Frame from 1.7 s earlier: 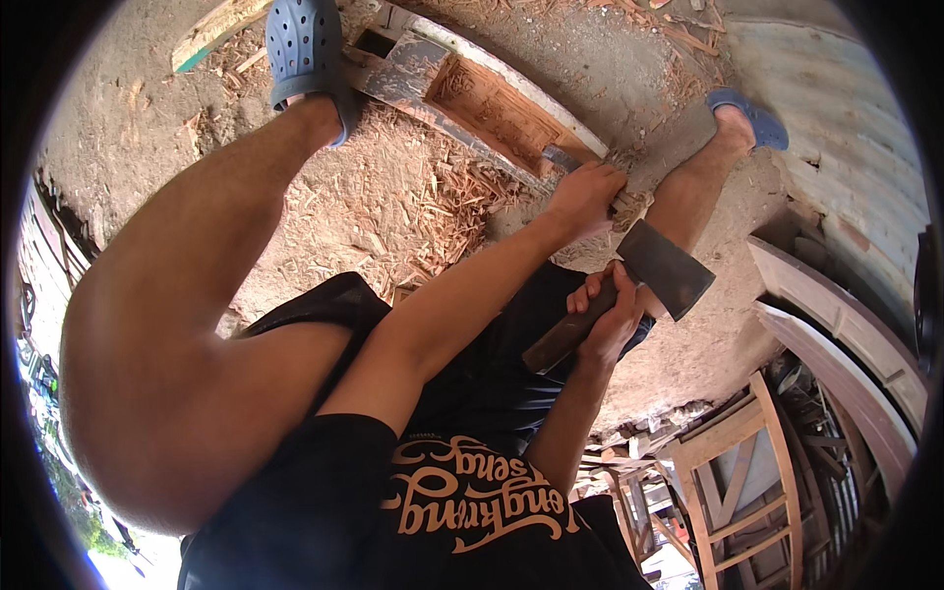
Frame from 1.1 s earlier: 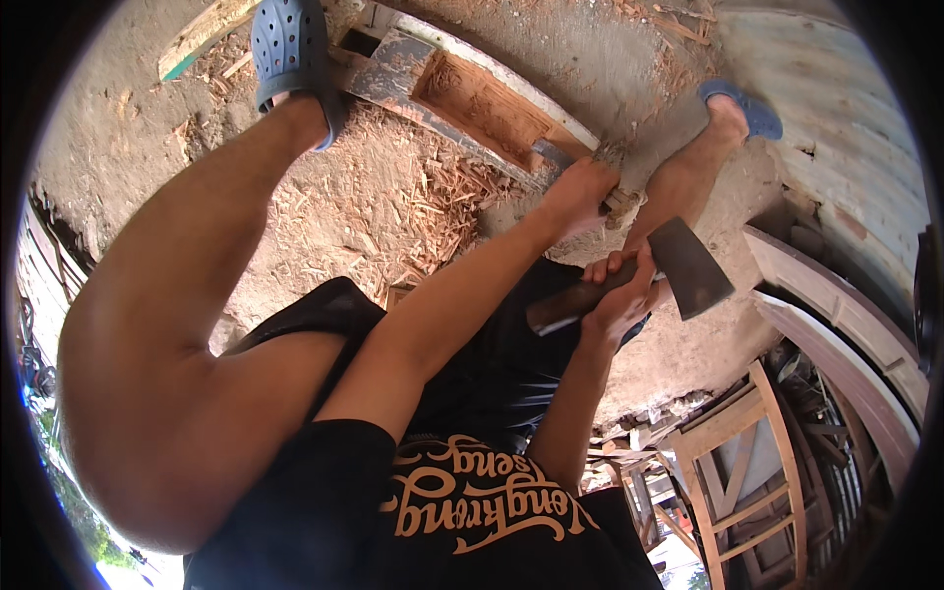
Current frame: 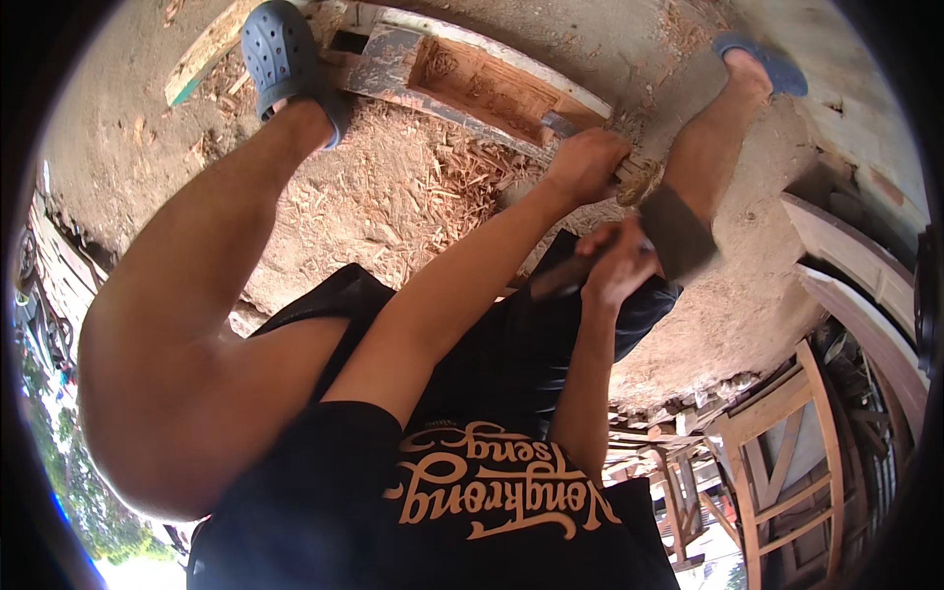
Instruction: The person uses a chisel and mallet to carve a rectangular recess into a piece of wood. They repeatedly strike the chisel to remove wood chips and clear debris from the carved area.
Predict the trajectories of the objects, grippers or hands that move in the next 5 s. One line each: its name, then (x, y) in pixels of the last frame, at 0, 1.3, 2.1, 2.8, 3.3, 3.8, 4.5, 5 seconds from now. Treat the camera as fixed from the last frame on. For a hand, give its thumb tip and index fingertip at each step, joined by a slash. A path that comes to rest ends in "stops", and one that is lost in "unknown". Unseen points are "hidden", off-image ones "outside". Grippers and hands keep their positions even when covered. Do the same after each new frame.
chisel with frayed wooden handle: (596, 150) (620, 159) (594, 140) (593, 133) (593, 142) (597, 144) (589, 150) (587, 146)
hatchet with dark wooden handle: (637, 251) (648, 280) (691, 282) (658, 262) (656, 230) (663, 246) (669, 268) (663, 257)
left hand: (616, 174)/(617, 159) (647, 189)/(650, 177) (620, 160)/(616, 148) (624, 151)/(621, 141) (626, 165)/(619, 151) (625, 170)/(623, 158) (619, 176)/(614, 163) (617, 169)/(613, 157)
right hand: (630, 212)/(624, 220) (637, 241)/(625, 249) (710, 248)/(686, 251) (665, 227)/(642, 238) (656, 197)/(643, 215) (673, 213)/(655, 225) (675, 222)/(662, 232) (658, 213)/(643, 228)

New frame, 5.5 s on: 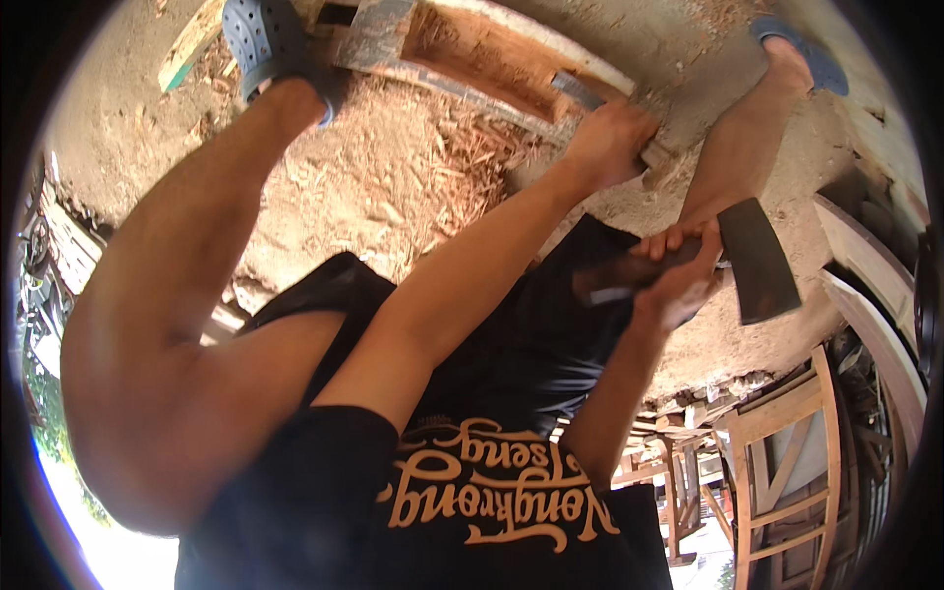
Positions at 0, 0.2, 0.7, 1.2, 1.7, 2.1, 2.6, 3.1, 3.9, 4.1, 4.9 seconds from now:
chisel with frayed wooden handle: (614, 122) (599, 126) (616, 133) (603, 115) (603, 107) (589, 113) (603, 119) (609, 139) stops
hatchet with dark wooden handle: (696, 265) (679, 262) (662, 270) (633, 234) (623, 207) (603, 197) (630, 228) (621, 281) (627, 273) (619, 243) (635, 261)
left hand: (643, 152)/(641, 140) (629, 151)/(632, 138) (641, 158)/(644, 149) (628, 145)/(633, 105) (609, 116)/(612, 93) (597, 121)/(608, 97) (627, 144)/(634, 112) (618, 160)/(641, 131) (629, 161)/(641, 140) (623, 157)/(642, 144) (619, 164)/(635, 151)
right hand: (711, 221)/(693, 232) (683, 211)/(668, 223) (663, 238)/(647, 244) (633, 205)/(620, 209) (625, 180)/(608, 183) (606, 166)/(589, 167) (619, 207)/(618, 208) (611, 258)/(609, 255) (627, 241)/(605, 255) (623, 228)/(607, 246) (631, 234)/(619, 252)

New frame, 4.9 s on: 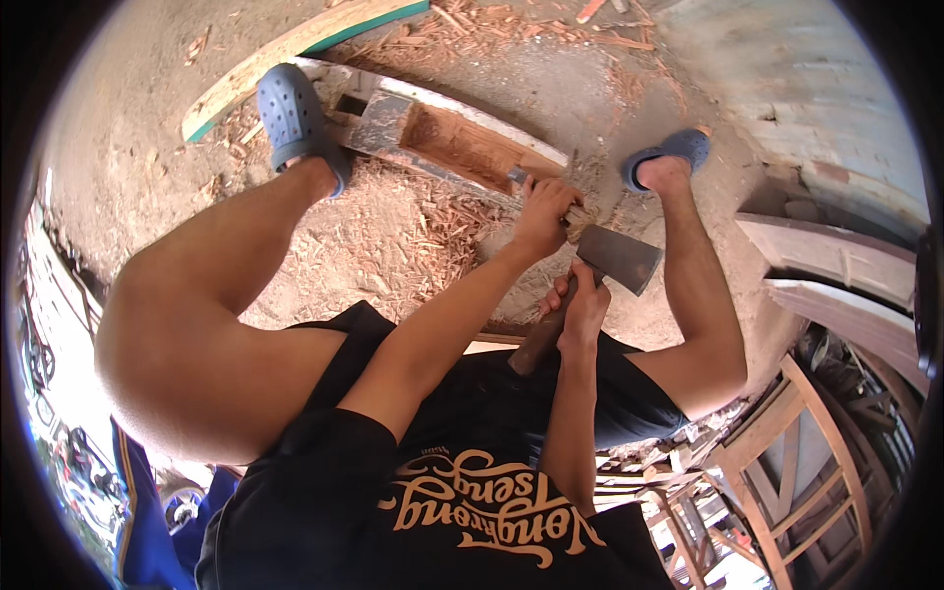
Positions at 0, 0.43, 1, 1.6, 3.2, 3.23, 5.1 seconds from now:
chisel with frayed wooden handle: (553, 204) (556, 200) (544, 202) (550, 203) (561, 204) (557, 204) (597, 177)
hatchet with dark wooden handle: (588, 286) (592, 285) (586, 287) (612, 295) (597, 298) (597, 298) (512, 268)
left hand: (566, 222)/(576, 209) (568, 219)/(580, 206) (558, 220)/(572, 208) (563, 217)/(577, 204) (577, 216)/(589, 201) (574, 216)/(586, 201) (580, 214)/(643, 180)
right hand: (582, 266)/(575, 282) (593, 260)/(580, 276) (581, 266)/(573, 275) (620, 262)/(600, 276) (597, 266)/(589, 273) (597, 266)/(588, 274) (499, 250)/(504, 260)

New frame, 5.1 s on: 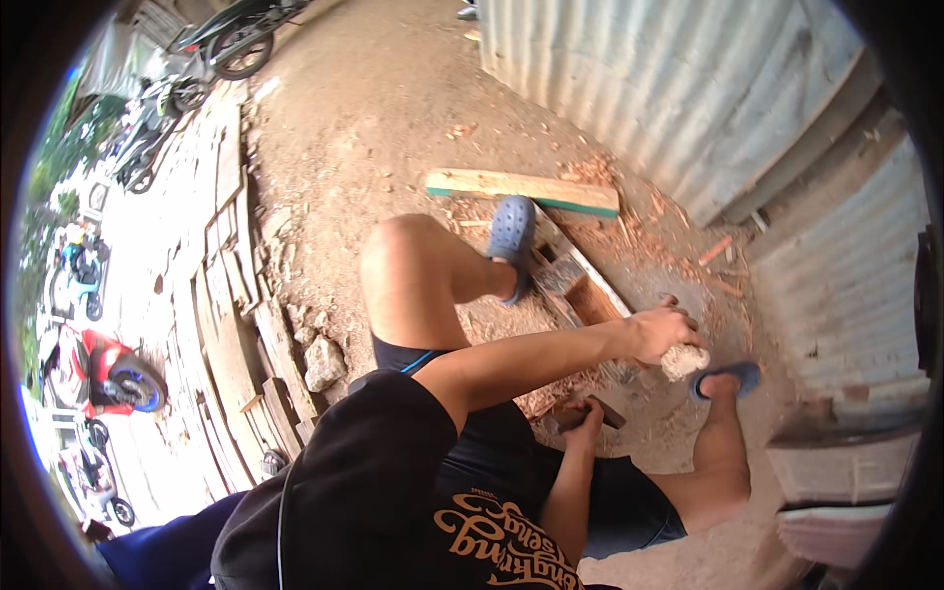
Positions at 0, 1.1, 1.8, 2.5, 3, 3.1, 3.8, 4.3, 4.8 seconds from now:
chisel with frayed wooden handle: (676, 342) (395, 450) (624, 324) (606, 332) (635, 356) (636, 359) (639, 382) (644, 366) (644, 357)
hatchet with dark wooden handle: (588, 414) (578, 402) (577, 411) (578, 406) (653, 418) (670, 419) (661, 417) (653, 419) (672, 400)
left hand: (660, 361)/(700, 350) (422, 486)/(450, 464) (634, 341)/(637, 334) (619, 346)/(620, 341) (633, 363)/(648, 349) (633, 367)/(650, 349) (642, 390)/(648, 377) (646, 374)/(654, 358) (647, 366)/(653, 349)
right hand: (586, 398)/(586, 406) (583, 383)/(580, 391) (580, 395)/(578, 402) (579, 390)/(576, 395) (659, 403)/(646, 408) (673, 402)/(659, 407) (655, 395)/(649, 402) (648, 404)/(641, 410) (667, 381)/(658, 386)

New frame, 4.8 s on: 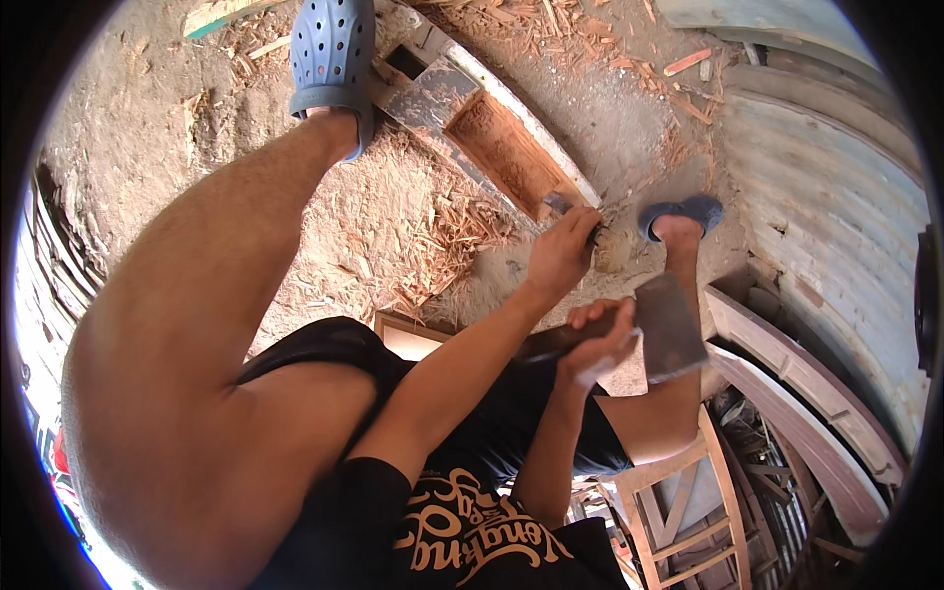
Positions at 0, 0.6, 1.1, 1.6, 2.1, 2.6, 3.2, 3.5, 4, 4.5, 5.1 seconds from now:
hatchet with dark wooden handle: (627, 332) (610, 315) (614, 325) (625, 326) (607, 340) (639, 340) (638, 335) (635, 341) (613, 322) (606, 321) (607, 332)
left hand: (586, 238)/(597, 218) (589, 241)/(597, 225) (593, 247)/(598, 232) (602, 254)/(600, 250) (607, 257)/(607, 250) (612, 243)/(611, 235) (608, 254)/(608, 246) (607, 256)/(602, 251) (602, 254)/(601, 250) (597, 251)/(595, 248) (609, 254)/(610, 247)
right hand: (622, 299)/(606, 301) (621, 297)/(604, 303) (607, 301)/(596, 313) (615, 300)/(602, 313) (594, 316)/(589, 319) (634, 308)/(622, 312) (633, 303)/(622, 313) (628, 310)/(617, 320) (616, 305)/(606, 316) (605, 303)/(594, 311) (605, 313)/(593, 318)

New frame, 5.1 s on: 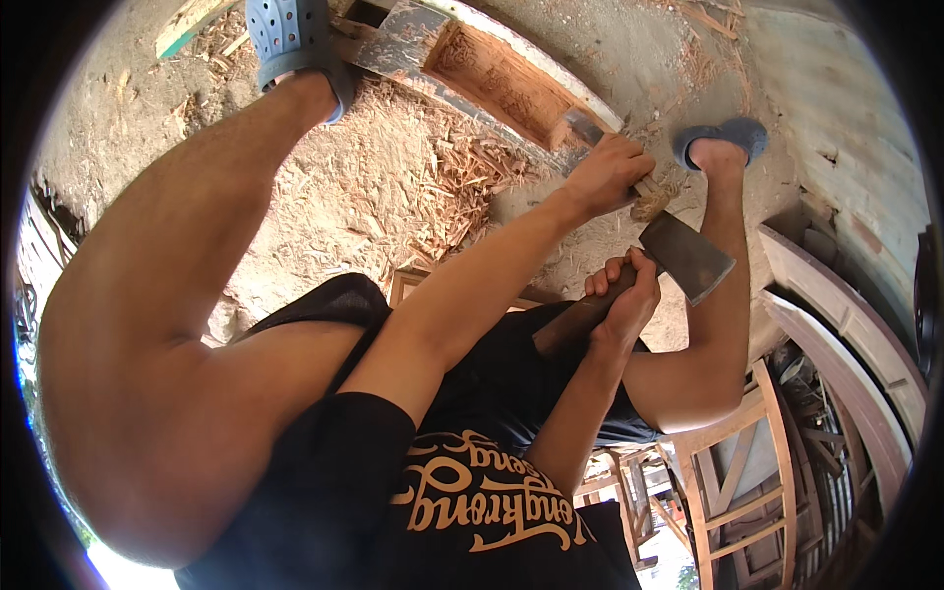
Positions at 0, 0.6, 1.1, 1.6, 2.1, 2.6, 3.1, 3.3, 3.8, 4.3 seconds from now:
chisel with frayed wooden handle: (614, 159) (608, 156) (607, 149) (608, 146) (613, 148) (612, 153) (608, 160) (617, 154) (561, 126) (542, 87)
hatchet with dark wooden handle: (645, 274) (650, 272) (653, 262) (670, 244) (675, 268) (663, 270) (644, 262) (643, 279) (613, 301) (602, 283)
left hand: (642, 184)/(641, 175) (633, 174)/(640, 166) (637, 168)/(640, 157) (644, 160)/(633, 148) (642, 165)/(642, 154) (645, 175)/(643, 164) (632, 185)/(631, 179) (641, 172)/(642, 163) (569, 142)/(588, 138) (579, 90)/(548, 77)
right hand: (641, 251)/(627, 257) (638, 242)/(627, 244) (641, 232)/(629, 234) (657, 211)/(645, 215) (653, 226)/(639, 241) (653, 237)/(645, 248) (639, 237)/(631, 245) (635, 249)/(627, 250) (601, 271)/(595, 273) (606, 255)/(591, 256)

